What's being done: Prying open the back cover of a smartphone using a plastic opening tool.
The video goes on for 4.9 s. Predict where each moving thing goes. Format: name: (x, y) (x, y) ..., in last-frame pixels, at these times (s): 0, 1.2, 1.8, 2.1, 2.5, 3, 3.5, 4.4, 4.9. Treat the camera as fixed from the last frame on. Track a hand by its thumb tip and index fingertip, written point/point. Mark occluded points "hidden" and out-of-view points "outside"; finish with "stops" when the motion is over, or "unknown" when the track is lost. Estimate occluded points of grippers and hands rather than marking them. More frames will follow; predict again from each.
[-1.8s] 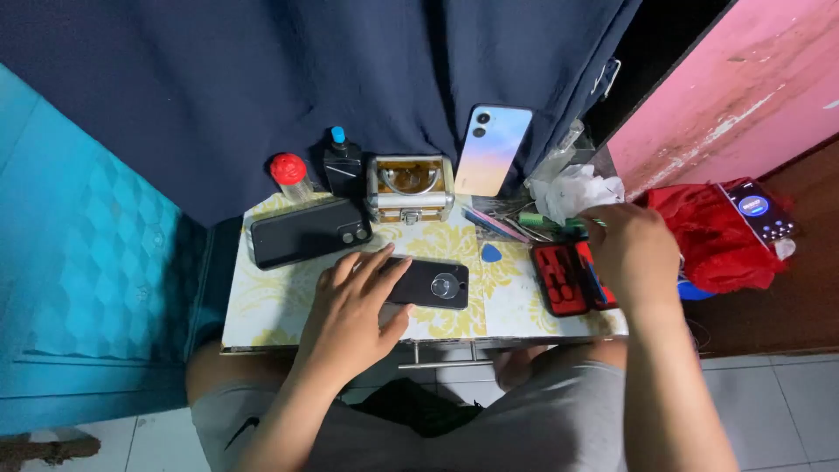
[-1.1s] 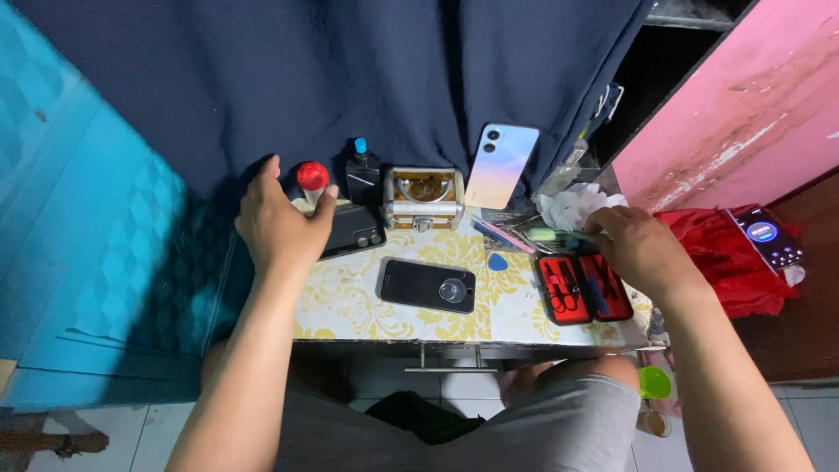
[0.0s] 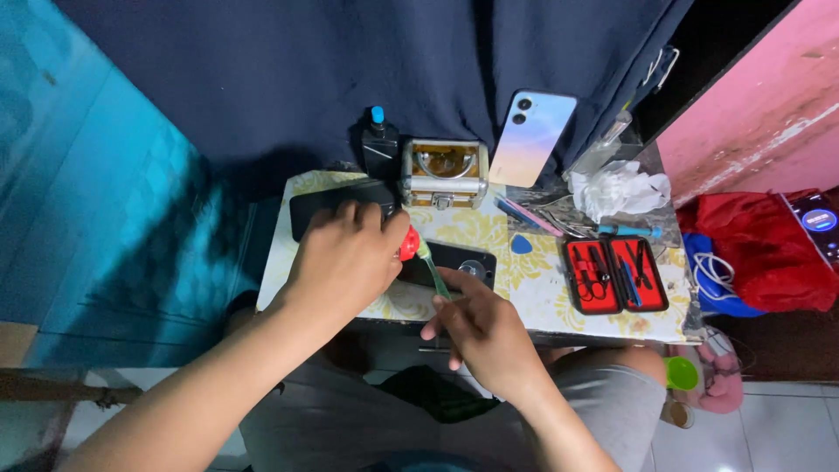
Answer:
black smartphone with suction cup: (448, 266) (448, 266) (448, 266) (448, 266) (448, 266) (455, 266) (474, 260) (456, 263) (462, 267)
small clear bottle with red cap: (400, 243) (405, 226) (316, 164) (317, 160) (327, 161) stops
green toothbrush: (442, 287) (437, 281) (508, 268) (511, 272) (514, 275) (526, 299) (542, 284) (491, 274) (484, 286)
left hand: (386, 249)/(389, 215) (380, 213)/(384, 208) (337, 174)/(312, 158) (334, 178)/(299, 137) (391, 251)/(380, 221) (433, 288)/(461, 235) (476, 269)/(484, 229) (381, 217)/(494, 231) (394, 230)/(490, 221)
right hand: (442, 307)/(434, 278) (436, 302)/(428, 273) (512, 287)/(506, 259) (516, 293)/(512, 265) (520, 296)/(516, 268) (533, 315)/(526, 290) (540, 313)/(545, 269) (502, 302)/(499, 280) (502, 311)/(493, 285)

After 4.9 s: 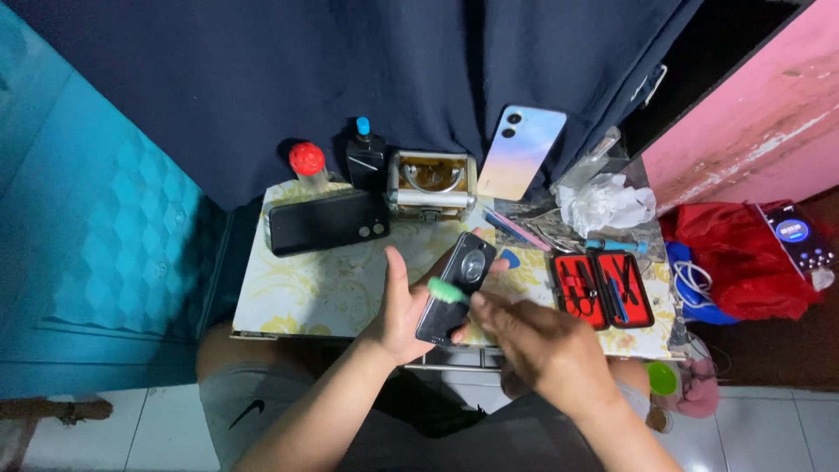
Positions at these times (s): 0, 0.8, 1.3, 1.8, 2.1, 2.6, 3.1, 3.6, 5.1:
black smartphone with suction cup: (455, 288) (452, 291) (460, 294) (460, 293) (462, 293) (455, 292) (438, 282) stops
green toothbrush: (475, 304) (479, 302) (532, 275) (517, 272) (506, 267) (506, 269) (492, 315) (472, 332) (484, 319)
left hand: (383, 248)/(480, 238) (383, 259)/(467, 231) (470, 297)/(469, 245) (466, 295)/(470, 272) (468, 295)/(476, 270) (459, 292)/(465, 267) (434, 270)/(454, 239) (431, 267)/(444, 244) (401, 258)/(447, 245)
right hand: (493, 330)/(484, 304) (485, 336)/(472, 291) (534, 314)/(528, 269) (523, 304)/(521, 268) (514, 307)/(513, 264) (518, 305)/(518, 269) (508, 346)/(510, 311) (496, 367)/(486, 331) (497, 347)/(498, 313)

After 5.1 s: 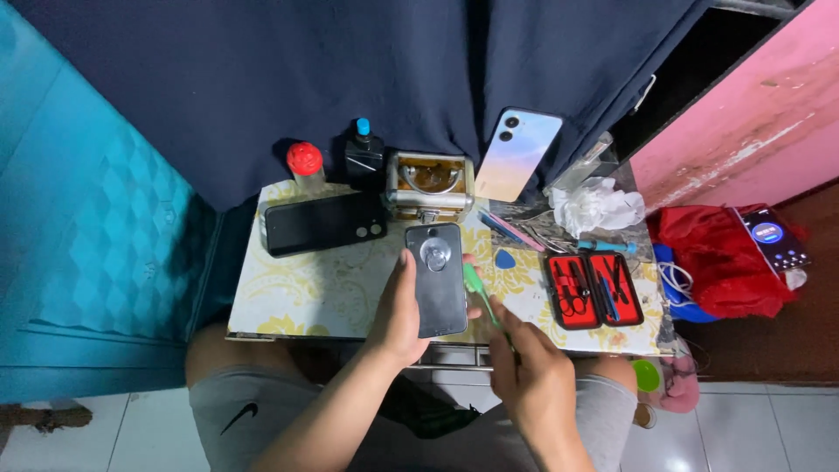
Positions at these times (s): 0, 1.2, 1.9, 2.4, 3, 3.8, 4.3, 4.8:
black smartphone with suction cup: (437, 279) (461, 286) (443, 281) (443, 285) (446, 288) (434, 260) (425, 256) (429, 254)
green toothbrush: (492, 312) (484, 270) (544, 257) (530, 242) stops
blue plastic opening pick: (505, 260) (505, 260) (505, 260) (505, 260) (494, 259) (480, 257) (473, 263) (473, 263)
left hand: (404, 252)/(448, 239) (442, 272)/(472, 259) (403, 247)/(458, 246) (400, 244)/(465, 253) (406, 246)/(468, 258) (455, 244)/(432, 235) (443, 248)/(419, 231) (451, 249)/(428, 232)
right hand: (497, 340)/(498, 307) (494, 311)/(493, 272) (544, 285)/(550, 264) (531, 260)/(538, 247) (510, 261)/(512, 255) (480, 262)/(485, 252) (472, 266)/(479, 263) (470, 270)/(477, 269)

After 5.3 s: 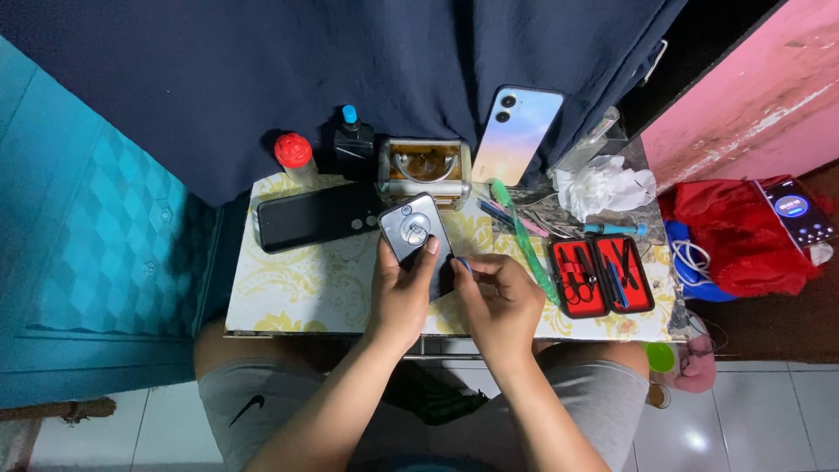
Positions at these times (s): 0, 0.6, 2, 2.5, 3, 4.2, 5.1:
black smartphone with suction cup: (419, 249) (423, 250) (433, 254) stops
blue plastic opening pick: (461, 264) (461, 268) (466, 225) (480, 225) (509, 268) hidden (479, 259)
left hand: (444, 244)/(420, 227) (447, 243)/(422, 226) (456, 242)/(434, 223) (462, 249)/(441, 225) (460, 247)/(440, 237) (452, 243)/(437, 232) (463, 248)/(438, 230)
right hand: (458, 265)/(466, 267) (457, 269)/(468, 275) (456, 226)/(468, 231) (470, 227)/(480, 232) (520, 264)/(511, 281) (520, 266)/(507, 262) (481, 266)/(483, 261)

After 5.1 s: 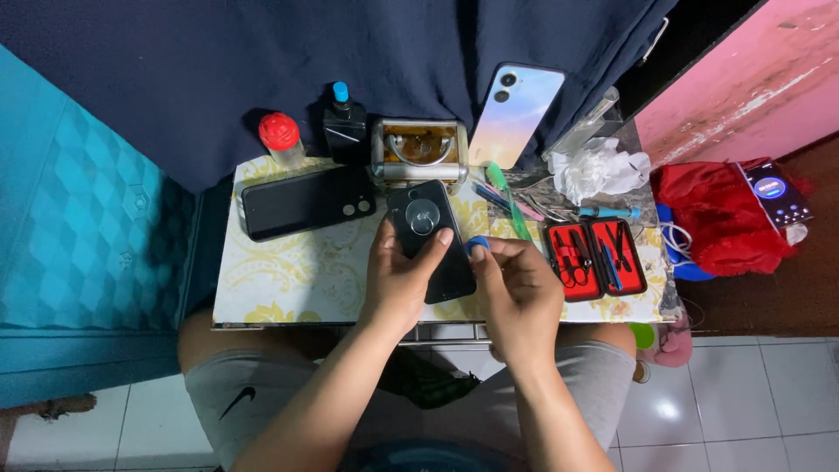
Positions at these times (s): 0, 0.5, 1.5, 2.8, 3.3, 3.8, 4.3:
black smartphone with suction cup: (430, 243) (428, 244) (432, 247) (440, 252) (441, 256) (445, 262) (463, 261)
blue plastic opening pick: (477, 245) (474, 252) (468, 225) (476, 226) (479, 220) (513, 183) (508, 251)
left hand: (460, 234)/(433, 215) (463, 232)/(431, 214) (464, 233)/(429, 215) (469, 242)/(437, 220) (472, 248)/(442, 223) (479, 256)/(450, 235) (478, 272)/(465, 260)
right hand: (479, 252)/(481, 247) (479, 258)/(486, 258) (471, 234)/(477, 235) (478, 235)/(485, 236) (482, 229)/(489, 231) (518, 194)/(516, 192) (511, 253)/(516, 258)

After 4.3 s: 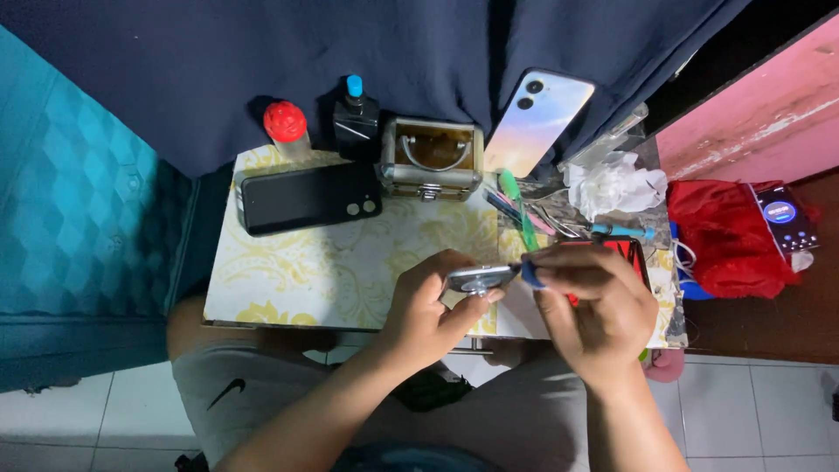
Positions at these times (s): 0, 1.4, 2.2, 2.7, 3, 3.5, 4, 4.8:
black smartphone with suction cup: (480, 279) (480, 272) (477, 270) (480, 263) (480, 264) (490, 280) (493, 293) (487, 290)
blue plastic opening pick: (531, 273) (519, 269) (514, 260) (514, 244) (519, 243) (503, 242) (505, 250) (532, 228)
left hand: (495, 292)/(482, 278) (491, 292)/(485, 263) (496, 292)/(488, 261) (492, 253)/(486, 246) (494, 253)/(483, 247) (492, 262)/(488, 257) (495, 273)/(491, 267) (481, 235)/(492, 256)
right hand: (533, 276)/(538, 282) (533, 280)/(535, 277) (526, 278)/(518, 256) (516, 257)/(525, 239) (517, 257)/(522, 243) (506, 258)/(503, 242) (513, 266)/(508, 253) (525, 232)/(521, 240)

